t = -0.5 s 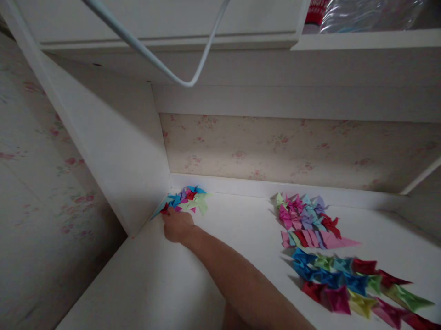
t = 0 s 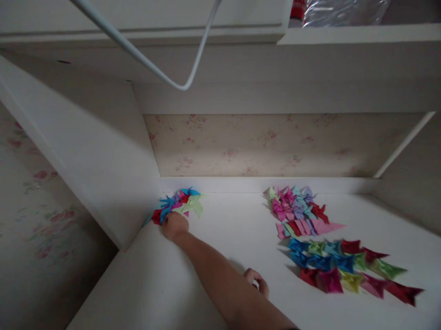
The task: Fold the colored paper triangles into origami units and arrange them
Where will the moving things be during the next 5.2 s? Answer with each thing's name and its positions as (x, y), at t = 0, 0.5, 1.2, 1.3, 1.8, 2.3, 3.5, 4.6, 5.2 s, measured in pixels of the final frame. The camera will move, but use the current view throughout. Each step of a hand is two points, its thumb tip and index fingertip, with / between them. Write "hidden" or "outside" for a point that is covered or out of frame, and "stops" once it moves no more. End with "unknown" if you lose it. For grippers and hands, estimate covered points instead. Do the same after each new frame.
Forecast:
blue origami boat: (165, 214) (190, 225) (266, 285) (265, 281) (264, 281) (373, 248) hidden (382, 249) (382, 249)
dark red origami boat: (156, 217) (156, 217) (156, 217) (156, 217) (156, 217) (156, 217) (156, 217) (156, 217) (166, 219)
right hand: (167, 222)/(168, 222) (198, 235)/(195, 236) (296, 299)/(281, 290) (294, 288)/(281, 274) (300, 282)/(287, 286) outside/(416, 259) unknown

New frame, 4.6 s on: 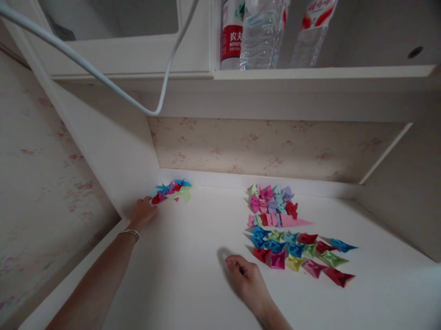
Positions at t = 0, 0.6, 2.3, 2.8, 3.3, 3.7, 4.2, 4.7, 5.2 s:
dark red origami boat: (157, 199) (159, 200) (366, 271) (358, 267) (353, 267) stops
left hand: (156, 205)/(153, 199) (154, 200)/(156, 203) (368, 265)/(368, 270) (360, 262)/(360, 263) (285, 248)/(282, 252) (215, 247)/(201, 253) (214, 249)/(200, 254) (211, 246)/(197, 252) (210, 246)/(197, 252)

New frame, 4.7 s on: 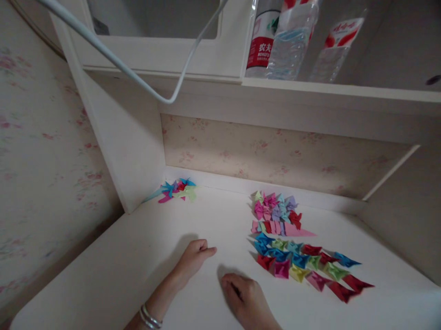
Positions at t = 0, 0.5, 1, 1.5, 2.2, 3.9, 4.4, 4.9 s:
left hand: (216, 249)/(202, 253) (215, 248)/(202, 254) (216, 248)/(202, 253) (216, 248)/(202, 252) (217, 248)/(202, 252) (217, 252)/(216, 259) unknown
right hand: (227, 282)/(220, 289) (227, 286)/(220, 292) (226, 284)/(220, 289) (227, 283)/(220, 288) (227, 282)/(222, 288) (180, 192)/(183, 188) (179, 192)/(181, 188) (186, 191)/(184, 191)

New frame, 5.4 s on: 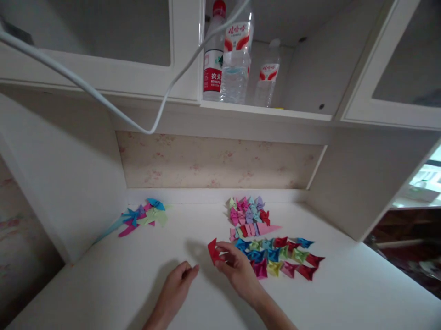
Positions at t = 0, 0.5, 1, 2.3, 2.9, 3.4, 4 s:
red origami boat: (214, 251) (220, 283) (215, 276) (331, 277) (324, 274) stops
left hand: (199, 265)/(188, 280) (209, 275)/(211, 273) (208, 274)/(208, 276) (209, 273)/(203, 276) (208, 274)/(204, 278) (206, 274)/(205, 280) (204, 276)/(204, 281)
right hand: (215, 263)/(215, 248) (222, 293)/(221, 266) (221, 281)/(219, 275) (344, 281)/(337, 278) (316, 241)/(307, 236) unknown

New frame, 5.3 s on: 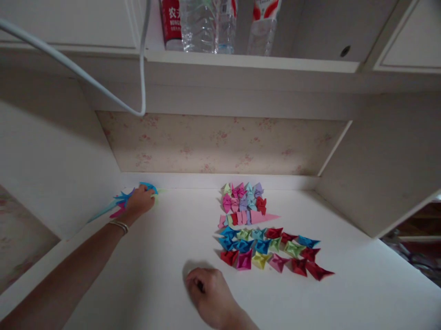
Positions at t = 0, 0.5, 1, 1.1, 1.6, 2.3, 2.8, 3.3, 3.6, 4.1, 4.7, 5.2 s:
blue origami butterfly: (150, 187) (152, 188) (154, 187) (157, 184) (176, 209) (198, 252) (189, 265) (193, 269) (191, 271) (210, 228) (277, 187) (272, 193)
right hand: (196, 283)/(187, 289) (198, 281)/(188, 284) (197, 281)/(188, 285) (197, 281)/(188, 285) (195, 281)/(188, 289) (210, 250)/(207, 241) (195, 265)/(196, 254) (196, 262)/(191, 258) (196, 261)/(190, 262) (199, 261)/(193, 266) (197, 277)/(190, 285) unknown

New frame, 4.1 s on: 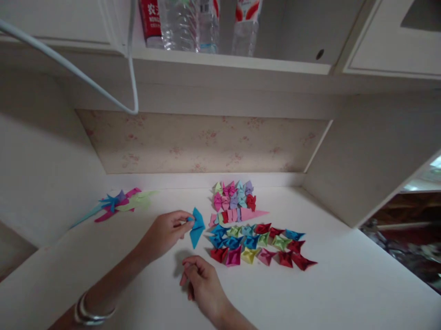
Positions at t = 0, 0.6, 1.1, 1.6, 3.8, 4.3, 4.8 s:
blue origami butterfly: (197, 227) (264, 185) (260, 191) (254, 189) stops
blue origami butterfly: (111, 202) (111, 202) (111, 202) (111, 202) (106, 209) (199, 203) (233, 203)
left hand: (196, 222)/(196, 221) (260, 184)/(262, 183) (259, 186)/(259, 185) (254, 181)/(253, 181) unknown
right hand: (185, 260)/(181, 266) (184, 277)/(177, 285) unknown

